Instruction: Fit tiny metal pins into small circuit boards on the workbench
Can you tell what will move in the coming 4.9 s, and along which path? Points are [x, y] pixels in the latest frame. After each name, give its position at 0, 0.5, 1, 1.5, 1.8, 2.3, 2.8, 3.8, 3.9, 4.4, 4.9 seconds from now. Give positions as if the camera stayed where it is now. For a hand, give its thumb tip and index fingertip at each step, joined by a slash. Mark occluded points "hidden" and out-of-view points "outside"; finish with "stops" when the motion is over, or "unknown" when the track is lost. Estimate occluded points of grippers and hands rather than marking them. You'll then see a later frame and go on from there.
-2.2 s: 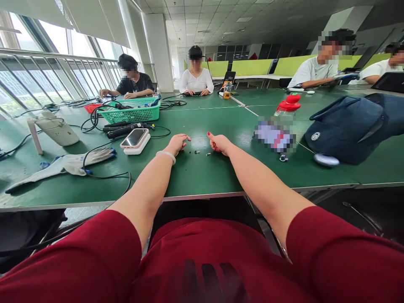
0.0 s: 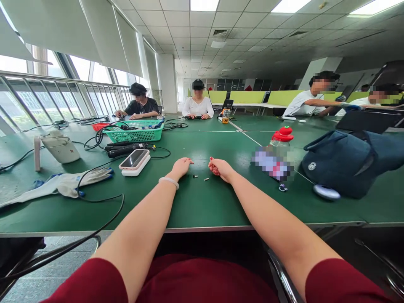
small circuit board: [189, 165] [190, 166] [191, 165] [191, 165] [192, 167] [196, 168] stops
small black connector piece: [195, 176] [195, 176] [197, 174] [199, 172] [201, 170] [199, 169] [200, 168] hidden hidden hidden hidden
right hand: [208, 155]/[210, 167] [198, 179]/[197, 176] [195, 180]/[194, 175] [196, 179]/[194, 180] [201, 173]/[197, 173] [202, 170]/[200, 169] [202, 169]/[200, 168] [202, 169]/[201, 169] stops

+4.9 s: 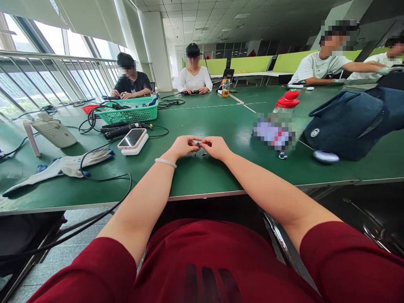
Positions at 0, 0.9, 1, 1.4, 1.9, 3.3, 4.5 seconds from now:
left hand: [198, 150]/[201, 142] [197, 150]/[200, 146] [196, 151]/[199, 146] [198, 153]/[197, 147] stops
right hand: [200, 145]/[200, 147] [203, 153]/[203, 154] [203, 153]/[203, 154] [203, 149]/[202, 150] [203, 149]/[202, 151] [206, 153]/[205, 154] [205, 149]/[204, 151]

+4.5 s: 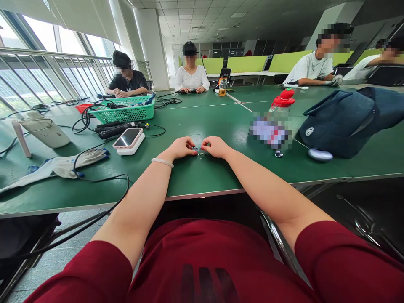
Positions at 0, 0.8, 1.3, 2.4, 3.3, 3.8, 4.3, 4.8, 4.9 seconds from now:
right hand: [202, 148]/[201, 150] [198, 147]/[199, 149] [199, 147]/[200, 148] [199, 156]/[199, 157] [199, 143]/[198, 146] [199, 143]/[198, 146] [197, 147]/[201, 145] stops

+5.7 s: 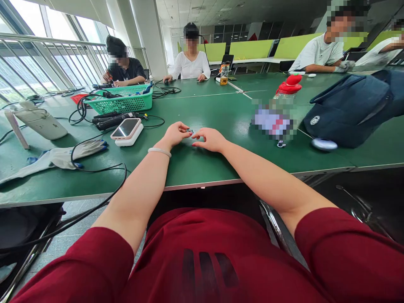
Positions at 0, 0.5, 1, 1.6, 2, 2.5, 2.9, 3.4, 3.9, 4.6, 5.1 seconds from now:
tiny silver metal piece: [199, 145] [199, 145] [199, 145] [199, 145] [199, 145] [200, 145] [199, 144] [202, 143] [198, 135] stops
left hand: [192, 135]/[187, 130] [193, 136]/[189, 130] [196, 137]/[189, 131] [197, 134]/[190, 129] [195, 134]/[189, 130] [196, 135]/[190, 131] [196, 137]/[191, 132] [195, 139]/[191, 133] [198, 140]/[194, 134] [198, 141]/[194, 134] [197, 137]/[193, 131]
right hand: [192, 144]/[192, 139] [195, 144]/[193, 147] [201, 132]/[196, 129] [198, 130]/[192, 125] [199, 141]/[200, 141] [199, 143]/[199, 145] [198, 141]/[198, 145] [203, 142]/[203, 142] [200, 133]/[199, 135] [198, 134]/[198, 136] [196, 134]/[198, 134]

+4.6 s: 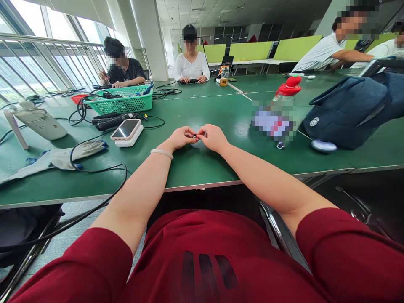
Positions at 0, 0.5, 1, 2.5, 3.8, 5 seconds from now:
small circuit board: [194, 136] [194, 133] [194, 133] hidden [191, 134] [185, 130]
tiny silver metal piece: [197, 136] [196, 134] [196, 134] [197, 137] [192, 149] [192, 149]
left hand: [198, 142]/[194, 136] [197, 138]/[193, 132] [196, 137]/[196, 132] [161, 130]/[164, 127] [192, 133]/[193, 133] [183, 136]/[189, 129]
right hand: [198, 136]/[198, 138] [197, 136]/[198, 135] [195, 137]/[198, 137] [199, 136]/[200, 139] [195, 146]/[195, 147] [198, 140]/[195, 140]

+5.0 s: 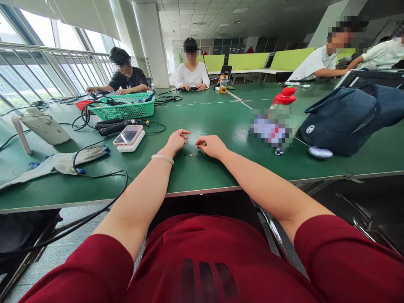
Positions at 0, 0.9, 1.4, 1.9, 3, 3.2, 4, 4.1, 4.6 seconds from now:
small circuit board: [186, 136] [190, 139] [195, 141] [195, 141] [195, 141] [195, 142] [186, 137] stops
left hand: [184, 142]/[190, 135] [190, 140]/[193, 137] [197, 147]/[197, 140] [197, 148]/[199, 141] [198, 147]/[199, 140] [197, 146]/[199, 141] [189, 140]/[187, 138] stops
right hand: [198, 146]/[196, 147] [198, 146]/[196, 147] [199, 144]/[200, 143] [198, 144]/[201, 143] [197, 145]/[199, 146] [197, 144]/[198, 146] [191, 156]/[186, 156] [191, 156]/[184, 155] [196, 152]/[191, 154]

